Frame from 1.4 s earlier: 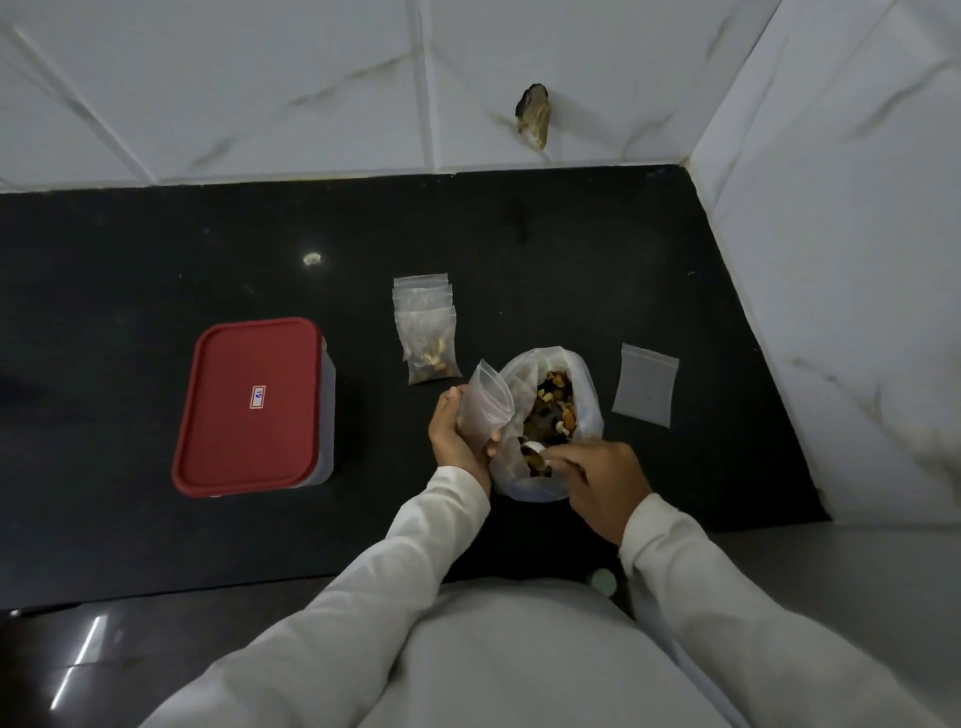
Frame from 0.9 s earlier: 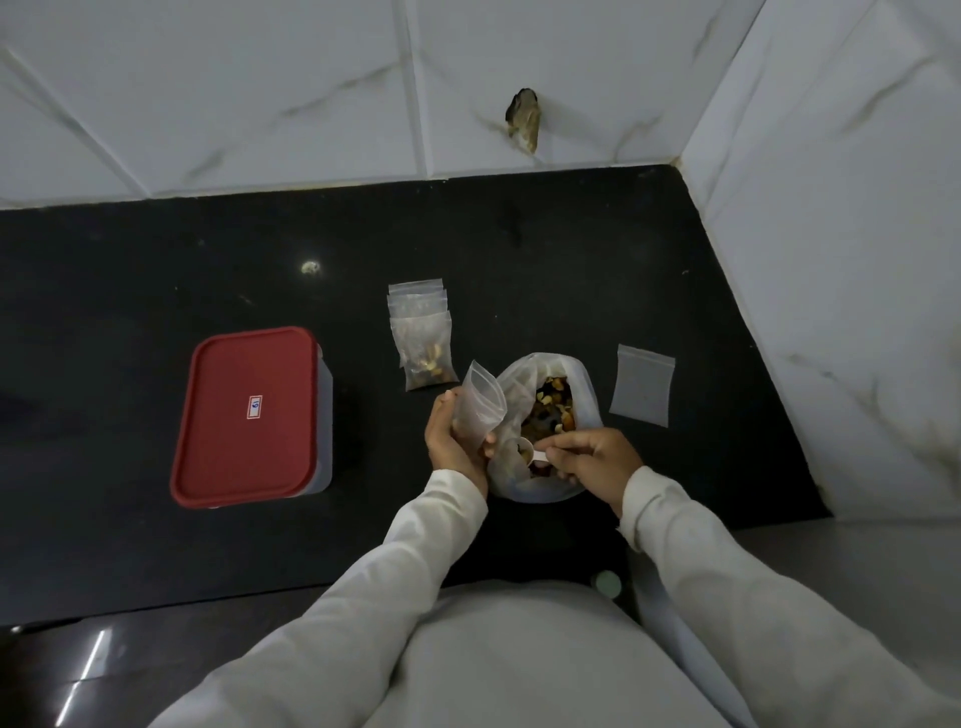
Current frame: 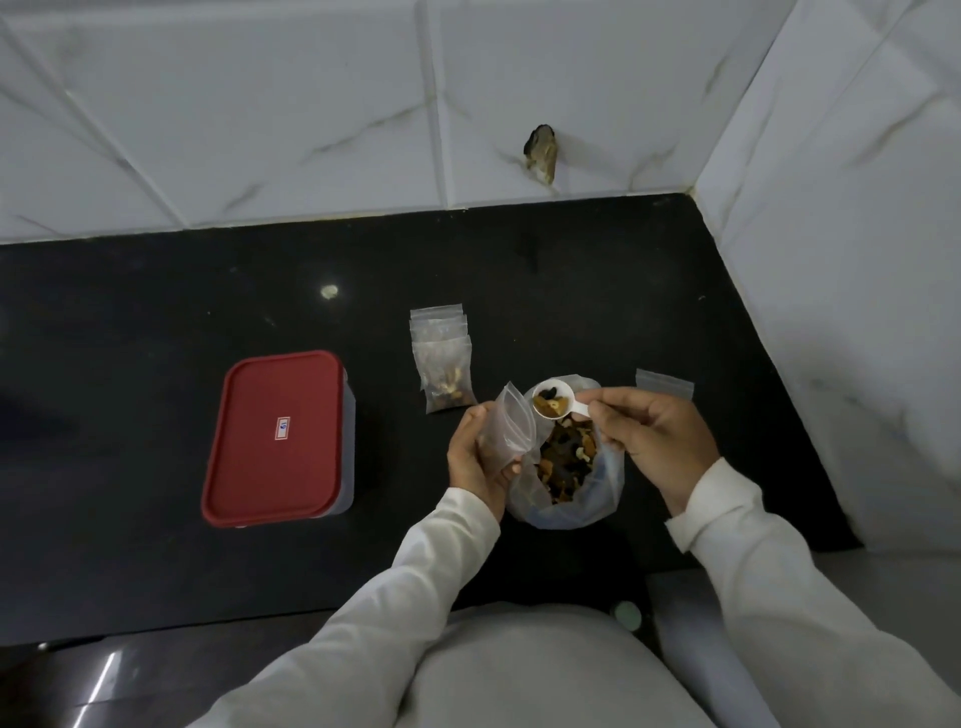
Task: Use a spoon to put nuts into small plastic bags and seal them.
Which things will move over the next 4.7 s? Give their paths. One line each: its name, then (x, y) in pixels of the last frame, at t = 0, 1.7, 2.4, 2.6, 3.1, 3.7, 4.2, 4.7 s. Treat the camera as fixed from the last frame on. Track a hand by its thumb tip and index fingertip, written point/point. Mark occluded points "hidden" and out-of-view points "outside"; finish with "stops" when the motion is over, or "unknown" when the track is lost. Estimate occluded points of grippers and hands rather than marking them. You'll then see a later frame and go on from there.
white plastic measuring spoon: (568, 404) (557, 462) (555, 477) (563, 473) (587, 444) (545, 414) (507, 404) (582, 405)
small clear zip bag: (506, 429) (502, 444) (497, 436) (499, 440) (498, 435) (502, 429) (488, 421) (488, 412)
left hand: (489, 410)/(508, 412) (483, 426)/(503, 428) (479, 421)/(498, 427) (479, 422)/(501, 424) (478, 417)/(501, 414) (482, 407)/(506, 407) (470, 399)/(500, 402) (476, 395)/(486, 398)
right hand: (596, 409)/(579, 396) (592, 475)/(571, 466) (567, 474)/(551, 470) (578, 471)/(564, 468) (613, 444)/(593, 442) (562, 403)/(541, 403) (546, 454)/(519, 423) (600, 407)/(586, 398)

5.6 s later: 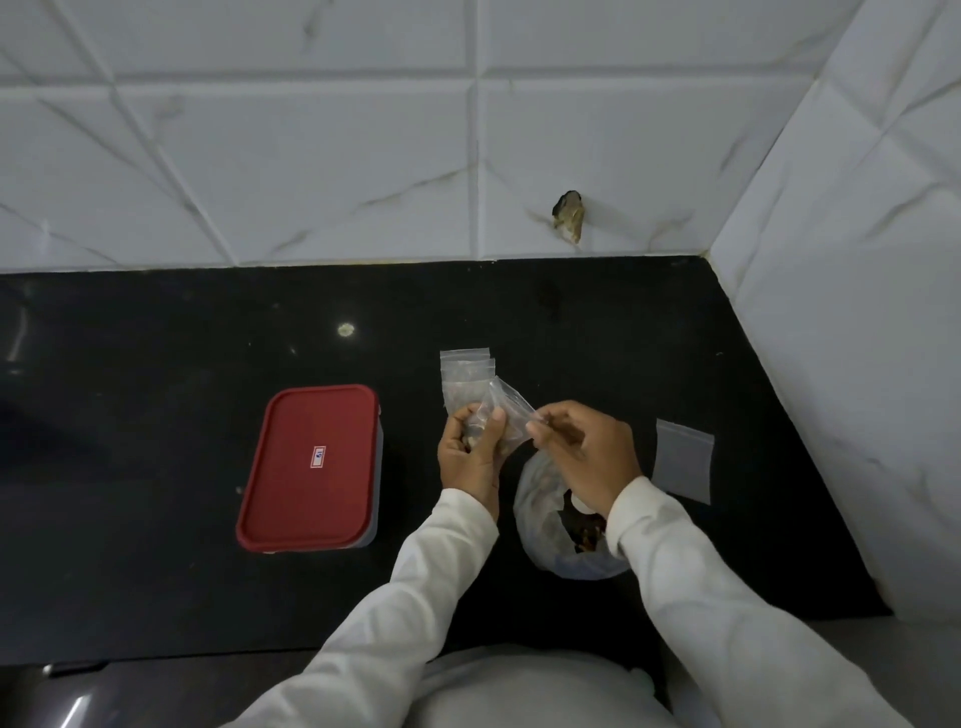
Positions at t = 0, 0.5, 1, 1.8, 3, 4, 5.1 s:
small clear zip bag: (503, 419) (496, 411) (497, 418) (489, 421) (476, 426) stops
small clear zip bag: (683, 461) (683, 461) (683, 461) (683, 461) (683, 461) (683, 461) (706, 425)
left hand: (505, 412)/(492, 406) (500, 384)/(498, 380) (502, 381)/(497, 381) (468, 387)/(477, 395) (456, 413)/(455, 413) (617, 377)/(618, 368) (676, 408)/(678, 399)
right hand: (531, 427)/(531, 421) (514, 374)/(509, 375) (512, 378)/(504, 381) (515, 380)/(508, 391) (501, 398)/(499, 403) (647, 393)/(645, 386) (716, 423)/(757, 408)

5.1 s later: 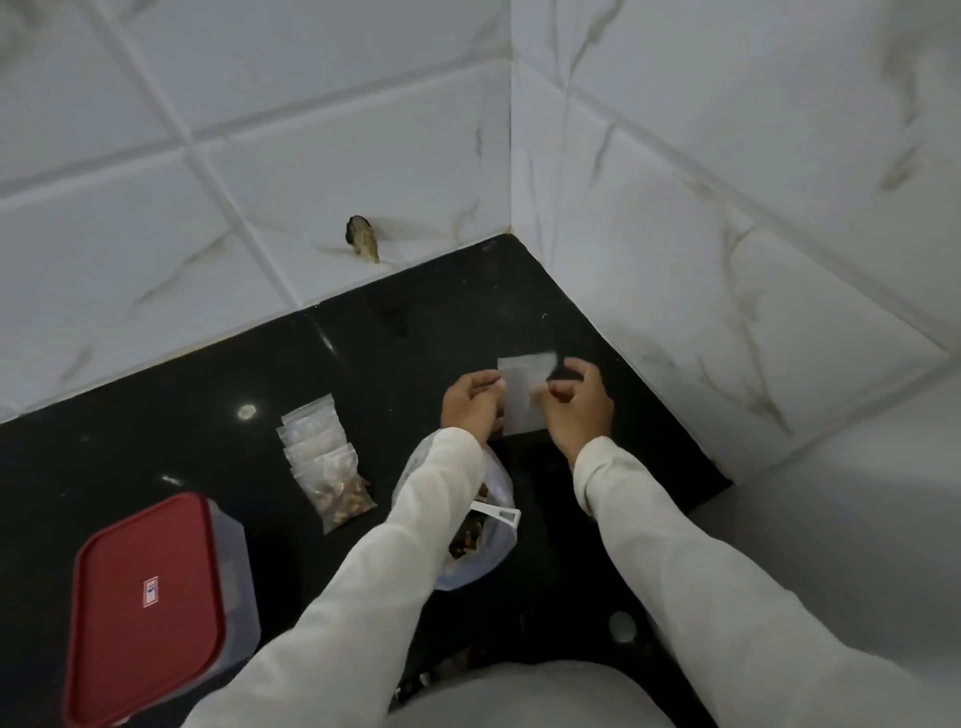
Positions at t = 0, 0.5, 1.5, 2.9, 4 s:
small clear zip bag: (526, 393) (333, 463) (330, 502) (346, 477) (337, 473)
left hand: (498, 388)/(501, 378) (296, 448)/(324, 456) (319, 495)/(317, 492) (327, 470)/(328, 478) (291, 464)/(301, 437)
right hand: (535, 388)/(566, 359) (355, 485)/(340, 477) (282, 504)/(316, 497) (330, 476)/(337, 480) (340, 462)/(347, 456)

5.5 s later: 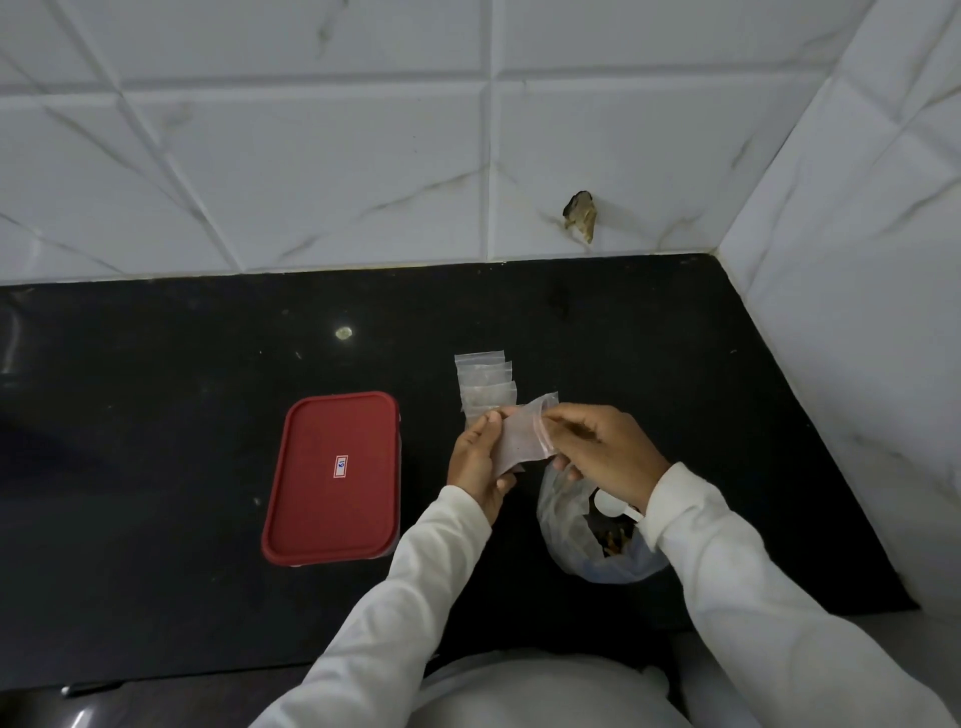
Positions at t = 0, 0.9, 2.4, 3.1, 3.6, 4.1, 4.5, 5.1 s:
white plastic measuring spoon: (622, 507) (622, 507) (650, 476) (617, 488) (623, 492) (613, 514) (620, 513) (666, 471)
small clear zip bag: (524, 434) (538, 452) (537, 468) (547, 465) (531, 480) (543, 478) (549, 478) (547, 461)
left hand: (500, 416)/(523, 419) (514, 411)/(532, 430) (521, 440)/(547, 447) (521, 441)/(547, 452) (508, 456)/(536, 464) (518, 459)/(546, 471) (523, 459)/(547, 469) (521, 443)/(547, 448)
right hand: (545, 428)/(530, 423) (558, 460)/(558, 446) (640, 483)/(634, 466) (614, 507)/(602, 494) (622, 525)/(614, 507) (596, 515)/(586, 513) (610, 519)/(600, 513) (665, 482)/(651, 473)

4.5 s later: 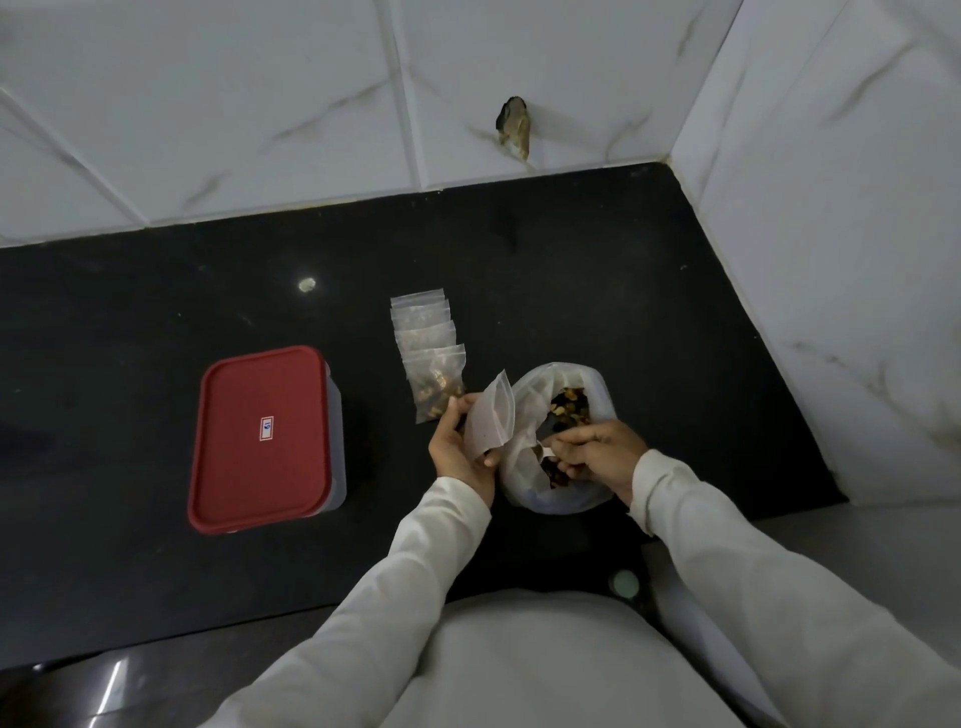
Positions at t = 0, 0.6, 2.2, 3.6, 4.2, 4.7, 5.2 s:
white plastic measuring spoon: (547, 449) (587, 404) (482, 347) (577, 466) (556, 469) (590, 426) (531, 375)
small clear zip bag: (490, 417) (486, 401) (477, 367) (493, 460) (482, 451) (479, 427) (492, 403)
left hand: (463, 401)/(486, 408) (459, 385)/(485, 388) (459, 346)/(503, 352) (476, 444)/(503, 448) (475, 439)/(502, 436) (461, 414)/(484, 407) (470, 385)/(488, 381)
right hand: (554, 451)/(544, 446) (603, 411)/(590, 402) (531, 365)/(499, 352) (597, 473)/(589, 479) (564, 469)/(555, 464) (606, 430)/(594, 424) (547, 372)/(534, 362)

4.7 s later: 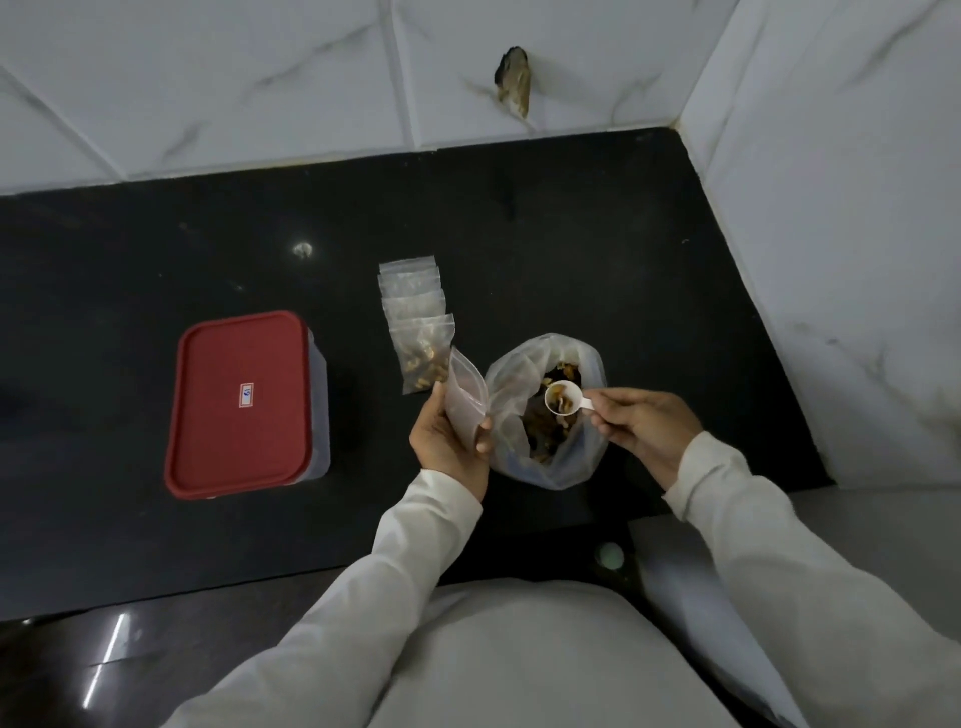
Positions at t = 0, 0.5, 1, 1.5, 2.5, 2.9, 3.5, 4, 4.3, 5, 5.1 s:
white plastic measuring spoon: (578, 401) (517, 347) (481, 346) (578, 390) (549, 417) (534, 406) (531, 432) (574, 414) (546, 347) (519, 336) (559, 350)
small clear zip bag: (466, 399) (478, 375) (473, 368) (482, 371) (471, 377) (468, 378) (469, 383) (470, 378) (481, 372) (472, 362) (468, 364)
left hand: (447, 385)/(471, 379) (456, 355)/(475, 352) (450, 346)/(486, 347) (459, 357)/(485, 357) (453, 366)/(476, 363) (451, 368)/(475, 364) (450, 370)/(473, 366) (450, 365)/(474, 362) (459, 355)/(483, 359) (451, 350)/(480, 351) (445, 349)/(473, 348)
right hand: (594, 406)/(582, 399) (533, 344)/(521, 333) (513, 361)/(488, 347) (591, 393)/(578, 384) (560, 415)/(554, 413) (560, 448)/(537, 423) (542, 428)/(529, 426) (590, 418)/(574, 408) (563, 348)/(547, 335) (547, 352)/(532, 338) (576, 358)/(567, 340)

